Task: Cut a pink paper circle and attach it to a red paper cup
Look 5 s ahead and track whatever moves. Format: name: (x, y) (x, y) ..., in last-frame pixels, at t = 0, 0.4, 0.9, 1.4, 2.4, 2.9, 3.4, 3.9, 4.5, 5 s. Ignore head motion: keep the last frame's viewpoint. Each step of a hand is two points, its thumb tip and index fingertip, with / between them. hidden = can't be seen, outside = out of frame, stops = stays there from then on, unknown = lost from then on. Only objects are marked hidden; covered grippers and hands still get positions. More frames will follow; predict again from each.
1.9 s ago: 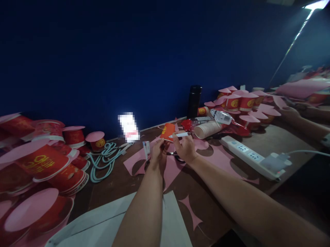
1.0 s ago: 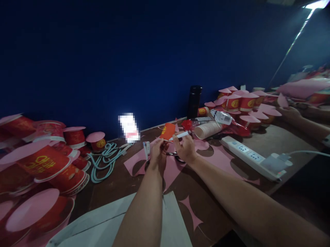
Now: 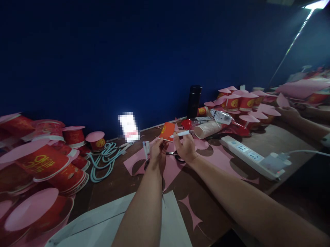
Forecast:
right hand: (175, 134)/(174, 134) (175, 134)/(173, 134) (175, 134)/(174, 134) (175, 134)/(174, 134) (177, 132)/(175, 130) (173, 135)/(174, 132) (177, 132)/(175, 129) (172, 138)/(167, 135) stops

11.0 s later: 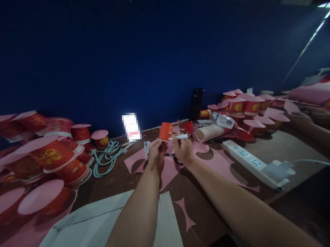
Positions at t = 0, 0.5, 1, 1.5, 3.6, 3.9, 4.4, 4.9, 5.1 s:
right hand: (174, 136)/(172, 136) (175, 136)/(172, 136) (174, 136)/(173, 136) (174, 136)/(172, 136) (174, 138)/(171, 136) (173, 137)/(173, 135) (174, 138)/(176, 135) (178, 133)/(177, 129) (174, 137)/(171, 132)

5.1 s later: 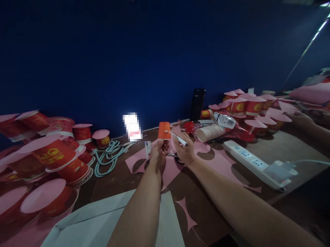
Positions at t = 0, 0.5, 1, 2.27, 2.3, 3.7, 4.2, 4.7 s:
right hand: (175, 137)/(172, 132) (171, 140)/(170, 139) (172, 140)/(171, 138) (173, 138)/(172, 136) stops

